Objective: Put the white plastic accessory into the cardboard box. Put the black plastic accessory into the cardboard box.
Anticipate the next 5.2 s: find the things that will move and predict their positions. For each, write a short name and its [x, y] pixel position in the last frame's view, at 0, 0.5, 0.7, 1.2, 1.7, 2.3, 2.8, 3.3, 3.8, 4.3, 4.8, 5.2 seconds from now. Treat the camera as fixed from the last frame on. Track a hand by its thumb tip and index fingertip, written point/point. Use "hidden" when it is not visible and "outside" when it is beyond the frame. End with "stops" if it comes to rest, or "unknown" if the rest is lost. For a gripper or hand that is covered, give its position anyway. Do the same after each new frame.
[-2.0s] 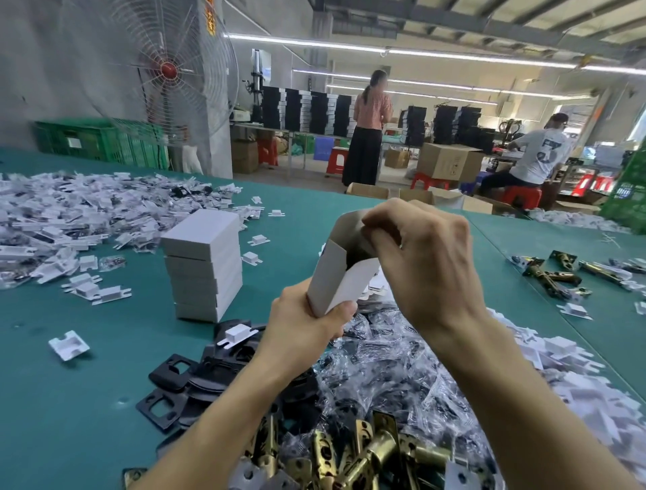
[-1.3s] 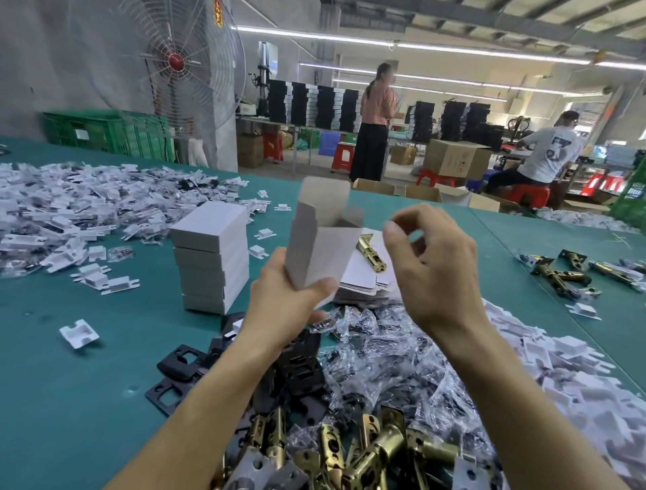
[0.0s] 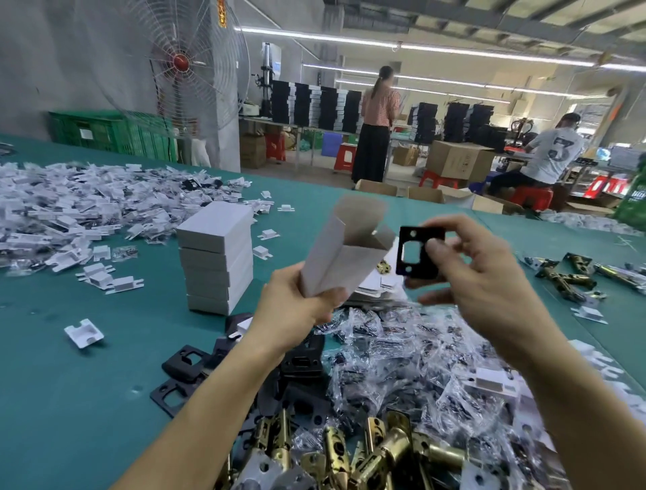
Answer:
white cardboard box: [343, 253] [355, 260] [335, 254] [353, 278] [357, 275] [327, 253] [340, 261] [363, 275] [362, 279] [381, 288] [395, 331] [390, 341]
black strike plate: [420, 253] [368, 237] [335, 245] hidden hidden hidden hidden hidden hidden hidden hidden hidden
small clear bag of screws: hidden hidden hidden hidden hidden hidden [399, 274] [366, 253] [374, 250] [381, 248] [396, 294] [389, 300]
left hand: [349, 290]/[340, 275] [363, 303]/[358, 281] [363, 301]/[353, 273] [361, 323]/[356, 302] [363, 322]/[359, 299] [335, 289]/[318, 274] [340, 303]/[331, 284] [368, 322]/[362, 303] [364, 323]/[366, 302] [382, 332]/[387, 312] [393, 335]/[364, 284] [390, 327]/[366, 285]
right hand: [429, 243]/[417, 235] [380, 231]/[366, 216] [356, 247]/[332, 238] [381, 253]/[359, 239] [374, 255]/[345, 253] [350, 376]/[359, 352] [391, 284]/[385, 264] [375, 256]/[366, 244] [383, 289]/[364, 263] [427, 309]/[424, 262] [415, 328]/[406, 298] [404, 331]/[392, 303]

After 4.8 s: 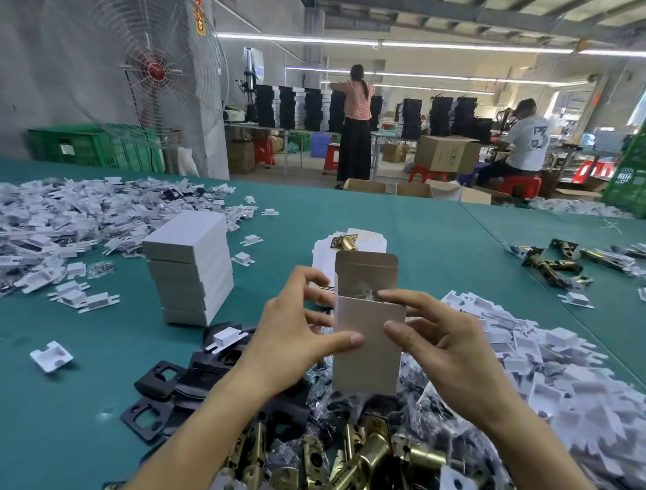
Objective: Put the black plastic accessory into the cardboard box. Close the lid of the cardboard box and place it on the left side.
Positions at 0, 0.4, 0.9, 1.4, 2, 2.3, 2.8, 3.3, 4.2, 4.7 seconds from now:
white cardboard box: [367, 333] [364, 343] [361, 346] [368, 352] [368, 354] [364, 355] [361, 357] [354, 357] [314, 267] [183, 210]
left hand: [367, 338]/[336, 286] [363, 329]/[336, 287] [362, 331]/[347, 314] [363, 342]/[351, 317] [360, 335]/[340, 298] [359, 318]/[348, 299] [360, 323]/[343, 313] [352, 335]/[346, 319] [288, 257]/[279, 255] [174, 207]/[146, 204]
right hand: [387, 328]/[377, 297] [379, 332]/[365, 304] [379, 321]/[362, 294] [377, 333]/[393, 274] [380, 318]/[384, 296] [386, 317]/[371, 310] [380, 334]/[370, 310] [364, 349]/[354, 321] [354, 316]/[363, 275] [325, 349]/[328, 379]

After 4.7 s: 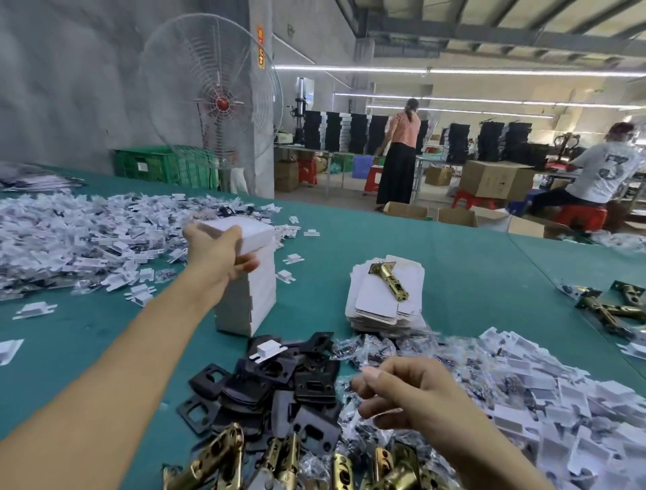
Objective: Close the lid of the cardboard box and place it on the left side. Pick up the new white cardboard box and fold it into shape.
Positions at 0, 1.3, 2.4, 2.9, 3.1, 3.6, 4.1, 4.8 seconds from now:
golden lock latch: [390, 281] [390, 281] [416, 263] [427, 261] [406, 268] [397, 273] [381, 283] [381, 283]
white folding cardboard box: [384, 293] [384, 293] [390, 288] [395, 271] [375, 261] [383, 252] [418, 281] [371, 331]
left hand: [235, 230]/[213, 226] [256, 255]/[203, 238] [398, 318]/[378, 303] [377, 267]/[366, 279] [357, 257]/[353, 276] [322, 249]/[325, 247] [359, 292]/[365, 286] [418, 362]/[358, 259]
right hand: [360, 371]/[361, 400] [383, 341]/[381, 351] [416, 274]/[413, 286] [425, 274]/[420, 280] [410, 278]/[409, 289] [395, 275]/[406, 286] [433, 258]/[412, 272] [376, 376]/[358, 326]

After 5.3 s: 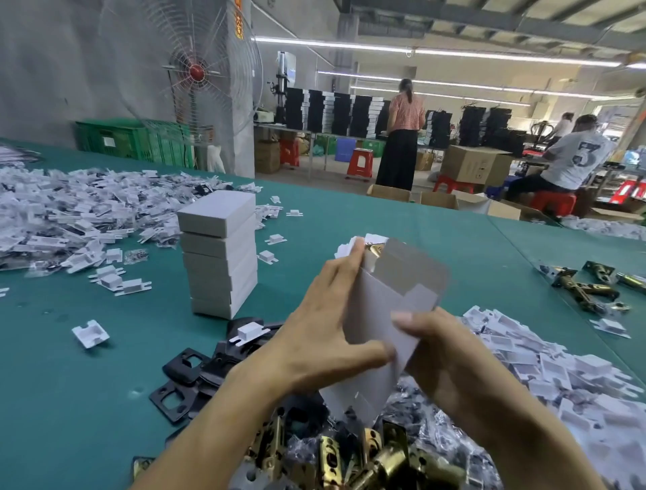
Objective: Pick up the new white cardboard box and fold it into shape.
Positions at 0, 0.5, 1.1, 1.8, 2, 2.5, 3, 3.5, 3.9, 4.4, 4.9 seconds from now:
white folding cardboard box: [384, 323] [372, 322] [361, 303] [367, 307] [362, 305] [361, 308] [344, 300] [341, 298] [375, 289] [324, 283] [332, 274]
left hand: [404, 349]/[366, 231] [384, 377]/[364, 241] [365, 336]/[364, 271] [368, 331]/[375, 268] [368, 336]/[363, 241] [363, 341]/[359, 262] [370, 320]/[341, 257] [363, 306]/[334, 254] [390, 323]/[360, 252] [352, 270]/[368, 264] [386, 295]/[331, 264]
right hand: [382, 334]/[361, 294] [394, 313]/[384, 333] [397, 289]/[398, 293] [381, 297]/[392, 276] [373, 294]/[394, 274] [382, 292]/[390, 294] [350, 318]/[348, 281] [340, 318]/[337, 297] [399, 304]/[425, 286] [325, 351]/[339, 286] [342, 319]/[329, 285]

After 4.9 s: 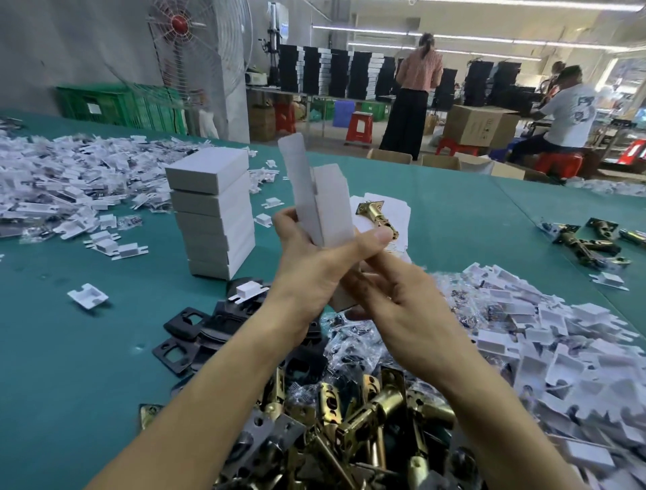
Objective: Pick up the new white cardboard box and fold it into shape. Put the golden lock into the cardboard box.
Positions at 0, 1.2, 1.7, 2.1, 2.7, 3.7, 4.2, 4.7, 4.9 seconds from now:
white folding cardboard box: [328, 217] [365, 260] [400, 297] [402, 303] [400, 301] [329, 206] [332, 212] [387, 259] [386, 255]
golden lock latch: [371, 416] [477, 239] [478, 224] [477, 233] [451, 247] hidden hidden hidden hidden
white plastic accessory: hidden hidden hidden hidden hidden hidden hidden [477, 191] [442, 208]
left hand: [385, 239]/[328, 214] [369, 286]/[369, 266] [400, 316]/[401, 299] [401, 317]/[415, 303] [394, 326]/[403, 298] [366, 238]/[339, 206] [368, 253]/[364, 230] [392, 302]/[393, 285] [393, 299]/[395, 282]
right hand: [340, 268]/[326, 235] [482, 233]/[475, 209] [473, 211]/[518, 170] [467, 227]/[500, 175] [431, 251]/[446, 212] [483, 341]/[470, 319] [479, 304]/[469, 270] [472, 203]/[502, 154] [437, 225]/[457, 193]

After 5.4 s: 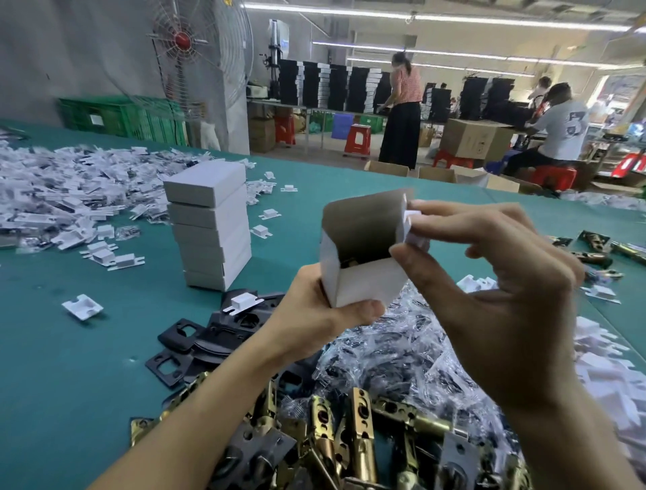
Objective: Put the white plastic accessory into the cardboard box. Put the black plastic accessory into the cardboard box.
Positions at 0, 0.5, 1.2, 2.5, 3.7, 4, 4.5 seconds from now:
white folding cardboard box: [365, 258] [372, 259] [372, 286] [365, 255] [269, 191] [269, 191] [341, 237]
black strike plate: hidden hidden hidden hidden hidden [281, 317] [359, 212]
left hand: [380, 306]/[376, 287] [382, 309]/[378, 292] [369, 325]/[370, 307] [364, 301]/[364, 278] [287, 215]/[272, 212] [284, 215]/[272, 213] [346, 278]/[342, 255]
right hand: [398, 255]/[410, 237] [405, 247]/[411, 233] [391, 293]/[393, 297] [426, 243]/[417, 255] [250, 322]/[246, 306] [292, 311]/[278, 309] [382, 205]/[375, 183]

